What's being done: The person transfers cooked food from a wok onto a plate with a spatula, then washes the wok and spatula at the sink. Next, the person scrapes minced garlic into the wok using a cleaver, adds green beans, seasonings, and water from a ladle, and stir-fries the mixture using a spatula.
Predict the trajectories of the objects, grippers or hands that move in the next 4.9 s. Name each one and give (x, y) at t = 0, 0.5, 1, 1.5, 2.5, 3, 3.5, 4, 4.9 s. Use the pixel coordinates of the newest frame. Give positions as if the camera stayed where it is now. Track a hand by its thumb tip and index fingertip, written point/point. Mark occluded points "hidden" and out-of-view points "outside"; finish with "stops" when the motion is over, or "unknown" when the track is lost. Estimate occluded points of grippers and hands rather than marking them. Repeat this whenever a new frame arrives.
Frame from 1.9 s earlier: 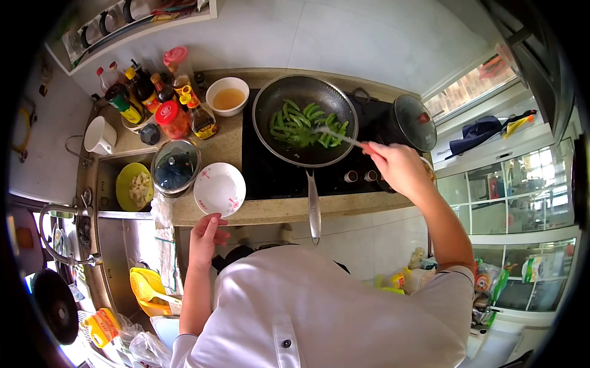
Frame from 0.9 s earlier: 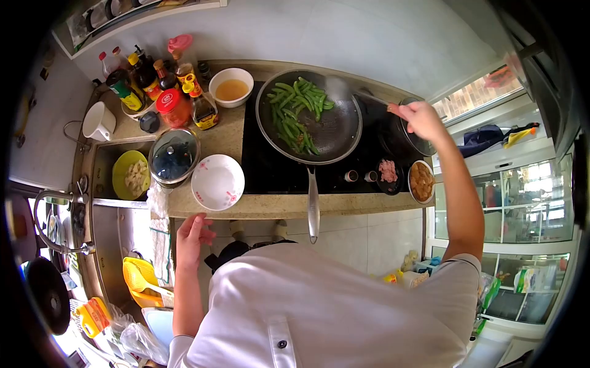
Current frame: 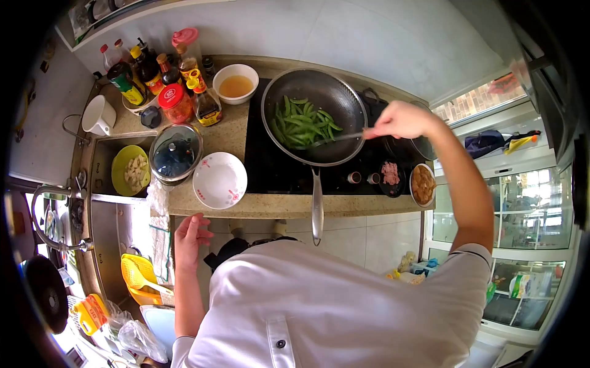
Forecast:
metal spatula with red handle: (339, 138) (364, 138) (335, 112) (353, 110) (343, 119) (352, 106) (324, 119) (319, 119) (357, 156)
white plastic water ladle: (99, 117) (99, 117) (99, 117) (99, 117) (99, 117) (99, 117) (87, 120) (90, 135) (99, 117)
left hand: (194, 217)/(202, 216) (195, 216)/(202, 215) (197, 216)/(204, 214) (195, 218)/(202, 216) (196, 217)/(203, 215) (187, 217)/(194, 215) (103, 127)/(112, 131) (103, 148)/(110, 149) (81, 142)/(83, 150)
right hand: (372, 135)/(377, 135) (397, 134)/(400, 132) (360, 111)/(367, 112) (380, 112)/(388, 111) (372, 118)/(383, 118) (386, 106)/(394, 105) (363, 120)/(363, 119) (361, 128)/(363, 125) (399, 169)/(403, 160)

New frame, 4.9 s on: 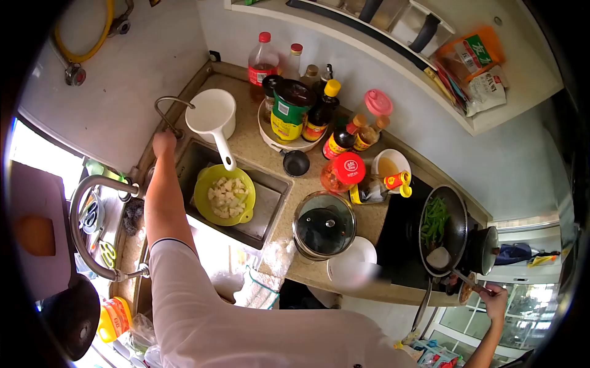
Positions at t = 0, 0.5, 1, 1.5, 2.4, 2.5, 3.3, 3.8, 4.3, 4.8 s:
metal spatula with red handle: (461, 276) (457, 267) (462, 280) (469, 252) (487, 252) (489, 263) (469, 270) (471, 243) (468, 267) (459, 269)
left hand: (167, 129)/(165, 138) (173, 129)/(176, 136) (251, 204)/(257, 212) (377, 282)/(376, 290) (385, 303)/(385, 308) (383, 302)/(383, 307) (377, 301)/(378, 307) (380, 300)/(380, 306) (269, 235)/(278, 243) (180, 134)/(176, 145)
right hand: (482, 294)/(486, 289) (482, 283)/(485, 279) (490, 291)/(489, 287) (475, 262)/(472, 258) (497, 259)/(495, 256) (502, 264)/(500, 262) (484, 275)/(480, 272) (480, 254)/(476, 251) (488, 271)/(484, 270) (482, 287)/(480, 282)

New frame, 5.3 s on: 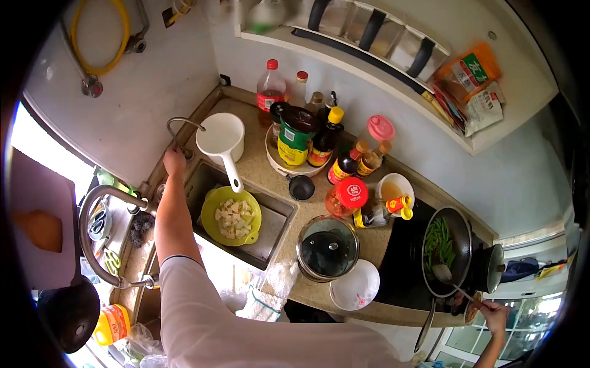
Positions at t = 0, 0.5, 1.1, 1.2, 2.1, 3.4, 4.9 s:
metal spatula with red handle: (459, 289) (461, 282) (469, 286) (473, 290) (476, 293) (490, 299) (490, 264)
white plastic water ladle: (221, 140) (221, 140) (228, 209) (243, 234) (455, 267) (471, 252) (453, 268)
left hand: (178, 146)/(176, 147) (199, 157)/(207, 166) (239, 240)/(246, 242) (259, 276)/(264, 275) (449, 315)/(442, 317) (467, 300)/(462, 301) (447, 321)/(443, 319)
right hand: (483, 308)/(482, 304) (485, 300)/(485, 296) (488, 297)/(485, 295) (490, 299)/(488, 298) (484, 304)/(484, 297) (501, 294)/(500, 290) (495, 271)/(495, 267)

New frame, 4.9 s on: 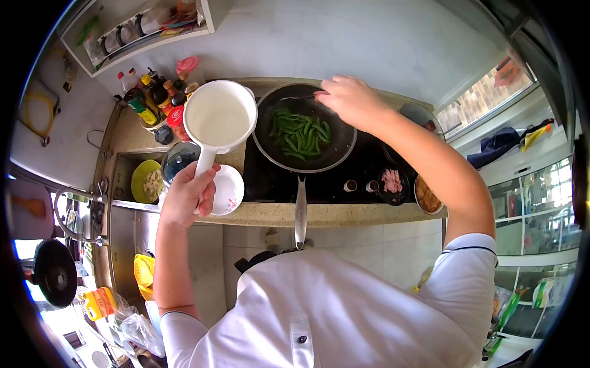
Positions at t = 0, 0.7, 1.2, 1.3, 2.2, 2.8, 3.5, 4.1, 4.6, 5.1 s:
metal spatula with red handle: (309, 98) (341, 134) (355, 131) (360, 132) (345, 123) (316, 123) (345, 130) (334, 158) (328, 163) (328, 163)
white plastic water ladle: (219, 119) (247, 110) (272, 100) (274, 99) (194, 133) (146, 203) (199, 150) (108, 159) (121, 129) (121, 128)
left hand: (211, 169)/(218, 171) (244, 161)/(241, 165) (265, 149)/(255, 147) (268, 147)/(257, 146) (191, 195)/(200, 189) (153, 253)/(160, 246) (192, 205)/(202, 199) (116, 180)/(120, 179) (121, 137)/(127, 136) (117, 166)/(124, 171)
right hand: (329, 102)/(332, 100) (390, 139)/(387, 136) (395, 142)/(394, 135) (400, 142)/(401, 132) (366, 101)/(370, 102) (350, 116)/(364, 125) (376, 147)/(372, 161) (370, 181)/(361, 196) (356, 183)/(340, 198) (356, 187)/(355, 190)

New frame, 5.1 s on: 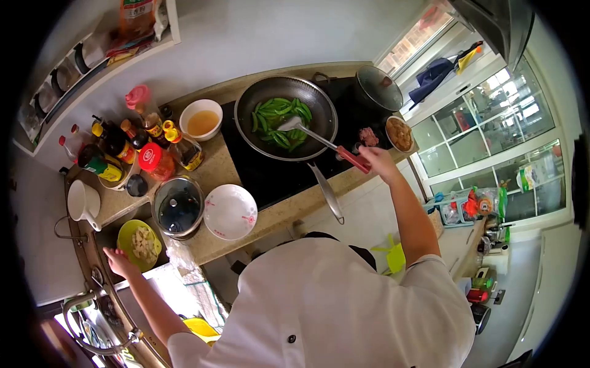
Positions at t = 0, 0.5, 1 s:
left hand: (103, 246)/(113, 248) (207, 270)/(214, 275) (243, 244)/(248, 245)
right hand: (359, 152)/(356, 155) (340, 161)/(339, 149) (361, 145)/(354, 149)

